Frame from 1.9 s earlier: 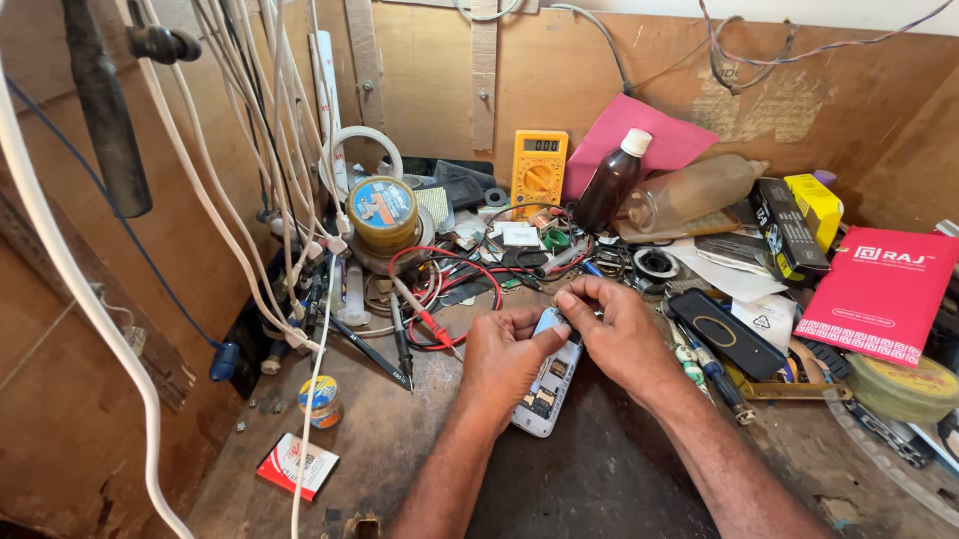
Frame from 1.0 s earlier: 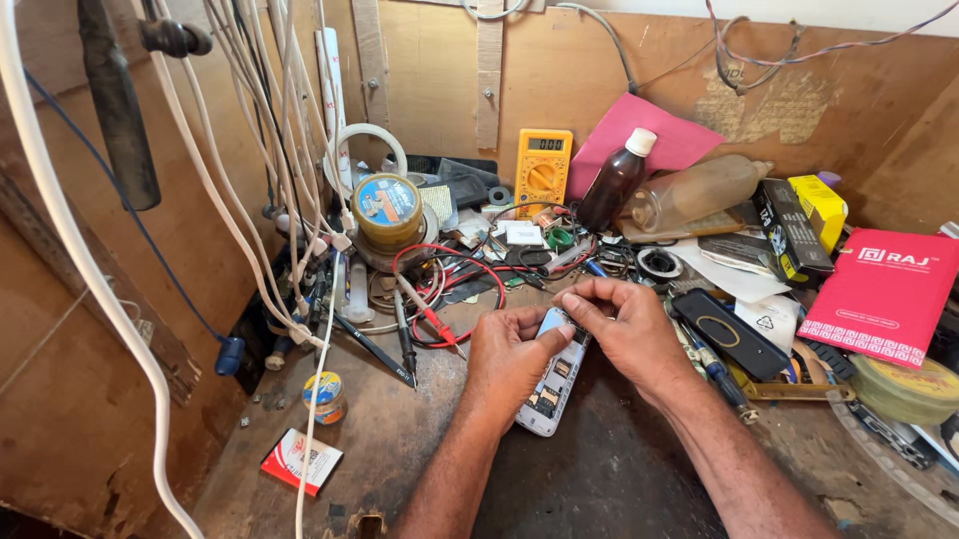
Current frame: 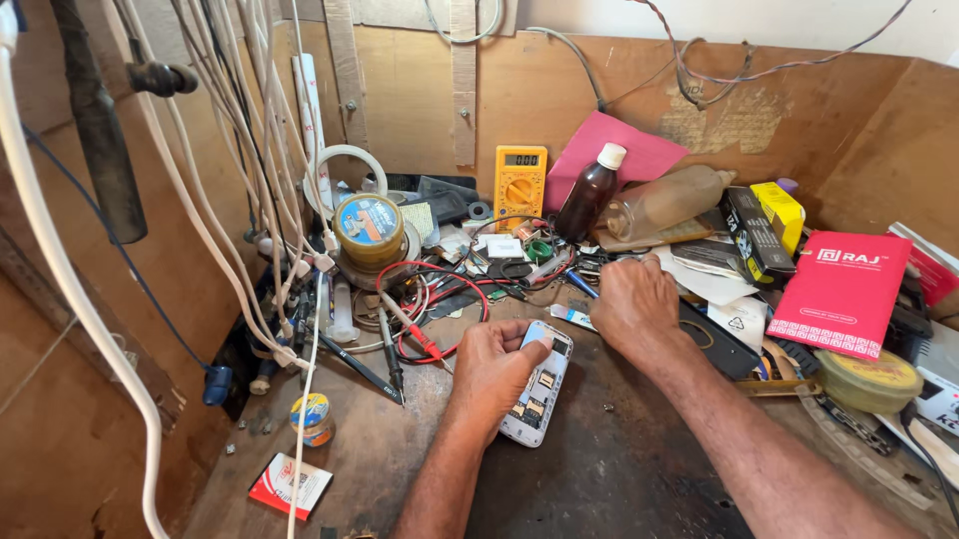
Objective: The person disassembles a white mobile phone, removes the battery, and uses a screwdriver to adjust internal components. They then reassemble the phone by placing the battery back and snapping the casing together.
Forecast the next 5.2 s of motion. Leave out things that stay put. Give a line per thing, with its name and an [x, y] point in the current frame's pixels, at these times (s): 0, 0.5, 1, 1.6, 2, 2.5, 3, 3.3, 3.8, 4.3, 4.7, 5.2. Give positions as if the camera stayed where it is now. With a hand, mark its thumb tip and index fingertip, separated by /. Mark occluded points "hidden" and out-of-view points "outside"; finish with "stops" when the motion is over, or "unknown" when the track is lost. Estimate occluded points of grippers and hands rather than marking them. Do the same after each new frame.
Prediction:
white mobile phone with open back: [538, 385] [535, 385] [537, 381] [521, 356] [522, 357] [522, 355] [520, 356] [520, 355] [521, 358] [516, 359] [516, 358] [519, 352]
blue precision screwdriver: [584, 286] [588, 280] [599, 254] [588, 247] [578, 263] [553, 273] [542, 274] [538, 275] [522, 274] [522, 272] [521, 278] [542, 294]
left hand: [547, 343]/[550, 335] [545, 343]/[550, 336] [543, 339]/[548, 332] [537, 318]/[540, 305] [536, 322]/[538, 307] stops
right hand: [613, 300]/[619, 296] [603, 298]/[611, 288] [588, 265]/[611, 227] [578, 274]/[608, 232] [572, 282]/[599, 236] [563, 281]/[584, 239] [557, 279]/[576, 240] [542, 272]/[566, 260] [536, 272]/[560, 251] stops

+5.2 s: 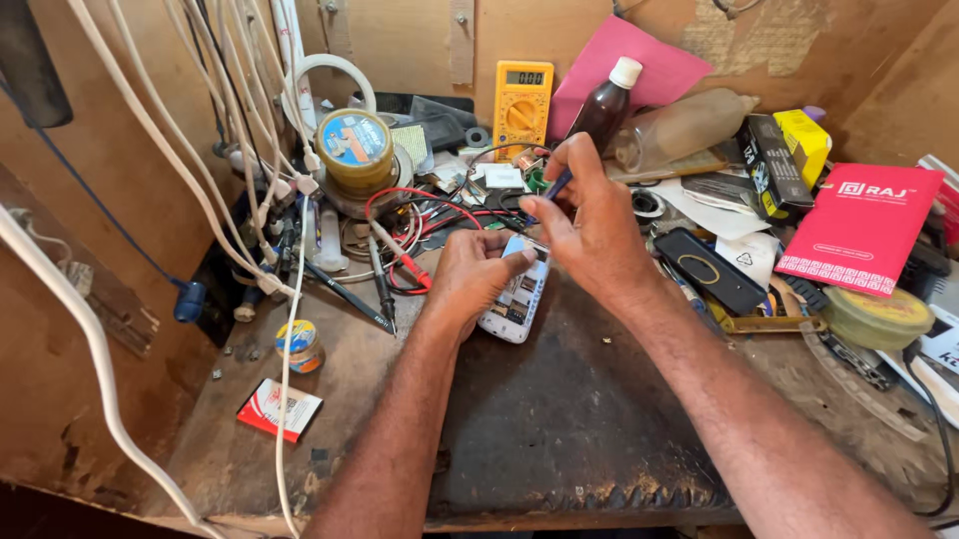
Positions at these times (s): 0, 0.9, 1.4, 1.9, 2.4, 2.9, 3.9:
right hand: [530, 201]/[557, 179] [531, 206]/[547, 170] [519, 205]/[544, 200] [520, 203]/[538, 170] [522, 200]/[542, 163] [523, 204]/[541, 164] [525, 203]/[550, 172]

